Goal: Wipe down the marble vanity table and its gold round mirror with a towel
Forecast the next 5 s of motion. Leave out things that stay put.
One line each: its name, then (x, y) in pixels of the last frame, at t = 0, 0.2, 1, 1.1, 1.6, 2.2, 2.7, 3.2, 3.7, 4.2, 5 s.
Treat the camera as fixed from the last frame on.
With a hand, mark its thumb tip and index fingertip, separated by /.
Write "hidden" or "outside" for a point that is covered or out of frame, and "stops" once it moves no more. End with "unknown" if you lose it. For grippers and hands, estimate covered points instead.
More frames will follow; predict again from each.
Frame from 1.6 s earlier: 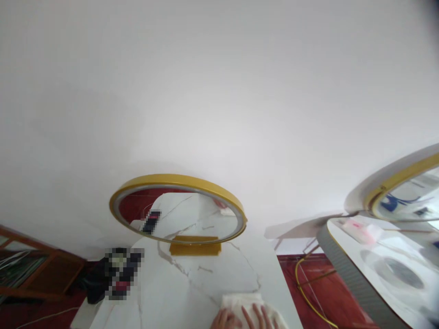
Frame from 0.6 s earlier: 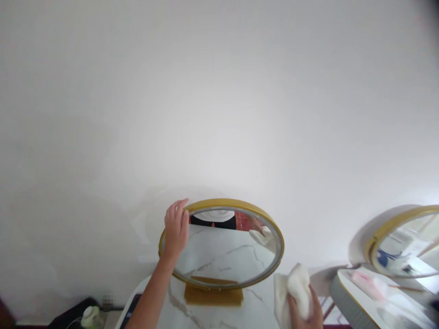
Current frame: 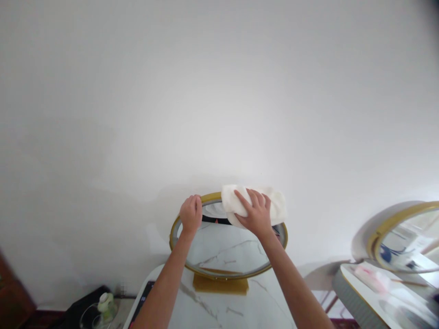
white towel: (252, 203) (239, 201) (265, 209) (255, 206) (247, 203) (263, 211) (246, 205) (270, 218) (236, 211) (245, 210) (244, 223)
right hand: (235, 211)/(236, 192) (224, 215)/(219, 195) (249, 213)/(251, 197) (237, 212)/(239, 195) (229, 216)/(228, 197) (243, 216)/(250, 199) (225, 219)/(226, 202) (253, 220)/(261, 207) (220, 228)/(214, 215) (224, 223)/(224, 208) (228, 237)/(223, 222)

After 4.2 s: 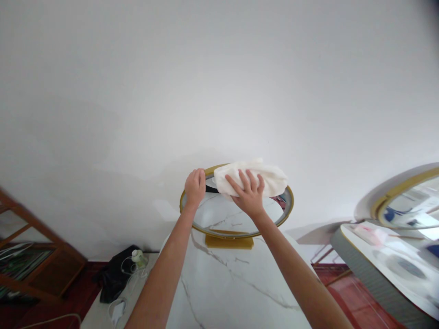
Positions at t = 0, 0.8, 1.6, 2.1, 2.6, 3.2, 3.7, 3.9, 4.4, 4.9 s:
white towel: (250, 179) (249, 191) (256, 195) (258, 198) (261, 197) (264, 200) (270, 199) (271, 203) (276, 203) (281, 204)
left hand: (203, 173)/(207, 174) (203, 172)/(207, 174) (202, 172)/(207, 173) (202, 172)/(206, 173) (202, 173)/(205, 172) (202, 172)/(207, 172) (227, 176)/(229, 163) (248, 180)/(257, 166) (259, 183)/(270, 170) (261, 183)/(269, 169)
right hand: (229, 192)/(228, 177) (233, 205)/(228, 192) (238, 205)/(237, 191) (239, 206)/(241, 192) (243, 203)/(249, 189) (247, 204)/(253, 190) (254, 206)/(260, 191) (255, 210)/(259, 195) (260, 207)/(266, 194) (264, 208)/(271, 193)

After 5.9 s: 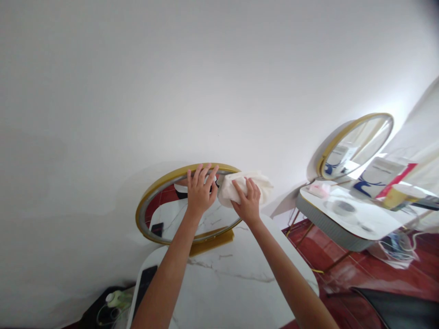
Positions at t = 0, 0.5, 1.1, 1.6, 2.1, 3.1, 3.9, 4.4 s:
white towel: (244, 189) (237, 217) (186, 203) (174, 214) (184, 240) (182, 233) (180, 232) (193, 239)
left hand: (214, 183)/(219, 167) (176, 239)/(168, 228) (150, 242)/(140, 232) (156, 252)/(151, 241) (157, 259)/(154, 247) (160, 249)/(156, 239) (164, 247)/(157, 238) (166, 245)/(157, 239)
right hand: (233, 197)/(234, 182) (228, 224)/(227, 210) (171, 219)/(155, 213) (159, 230)/(142, 227) (173, 252)/(161, 250) (169, 250)/(158, 244) (166, 246)/(153, 241) (179, 252)/(169, 248)

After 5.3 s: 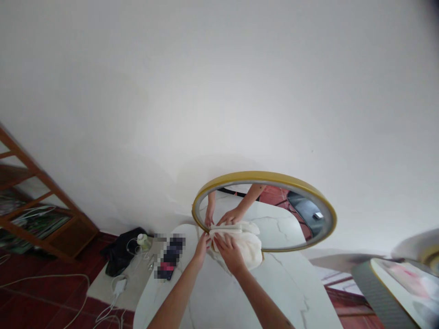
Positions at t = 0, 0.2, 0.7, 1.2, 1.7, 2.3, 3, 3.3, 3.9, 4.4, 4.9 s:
white towel: (237, 248) (247, 253) (240, 250) (252, 255) (279, 273) (295, 291) (332, 254) (322, 254) (327, 250) (318, 260) (316, 265)
left hand: (209, 233)/(210, 229) (207, 234)/(209, 230) (208, 237)/(208, 231) (224, 243)/(227, 243) (230, 244)/(232, 242) (234, 253)/(237, 252) (335, 240)/(350, 227) (330, 233)/(347, 222) stops
right hand: (223, 247)/(214, 238) (233, 252)/(223, 244) (227, 250)/(219, 242) (237, 256)/(229, 246) (260, 268)/(252, 255) (281, 282)/(268, 260) (311, 255)/(319, 239) (311, 257)/(314, 242) (313, 254)/(318, 240) (308, 261)/(311, 246) (314, 265)/(317, 248)

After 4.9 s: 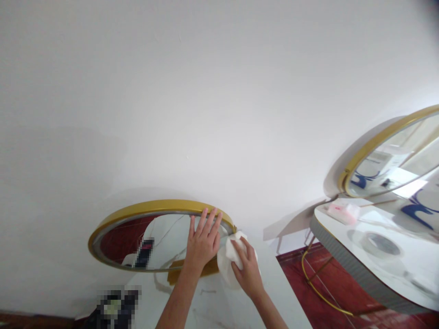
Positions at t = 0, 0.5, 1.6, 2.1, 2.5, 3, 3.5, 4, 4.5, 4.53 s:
white towel: (236, 259) (235, 249) (237, 245) (240, 246) (239, 245) (234, 245) (229, 240) (227, 244) (204, 232) (201, 233)
left hand: (218, 230)/(222, 214) (225, 231)/(231, 217) (225, 227)/(230, 218) (226, 227)/(230, 219) (226, 226)/(231, 218) (199, 224)/(204, 209) (192, 223)/(197, 208) (194, 224)/(197, 208) (155, 227)/(153, 209) (150, 227)/(148, 209)
right hand: (237, 259)/(234, 241) (240, 238)/(236, 220) (241, 243)/(238, 222) (242, 245)/(238, 224) (241, 244)/(237, 221) (239, 243)/(235, 219) (229, 235)/(226, 215) (230, 233)/(226, 214) (195, 229)/(190, 207) (192, 229)/(187, 207)

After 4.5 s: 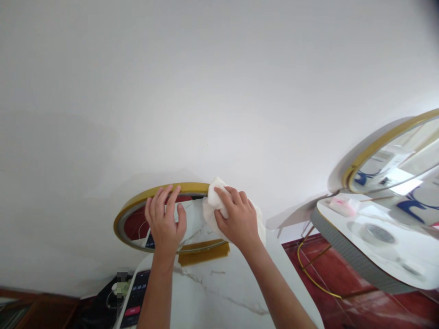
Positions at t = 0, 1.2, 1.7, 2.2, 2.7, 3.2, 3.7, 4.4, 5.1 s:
white towel: (230, 212) (210, 216) (186, 215) (168, 215) (166, 215) (156, 220) (142, 225) (135, 224) (128, 229)
left hand: (182, 205)/(180, 188) (166, 207)/(165, 189) (149, 212)/(150, 193) (134, 220)/(129, 202) (135, 219)/(130, 201) (112, 233)/(112, 219) (112, 234)/(113, 219) (112, 236)/(110, 220) (119, 252)/(121, 239)
right hand: (220, 209)/(216, 189) (214, 202)/(210, 186) (190, 205)/(183, 188) (161, 210)/(156, 191) (165, 208)/(158, 190) (149, 211)/(144, 193) (126, 215)/(128, 200) (120, 221)/(120, 203) (117, 240)/(102, 224)

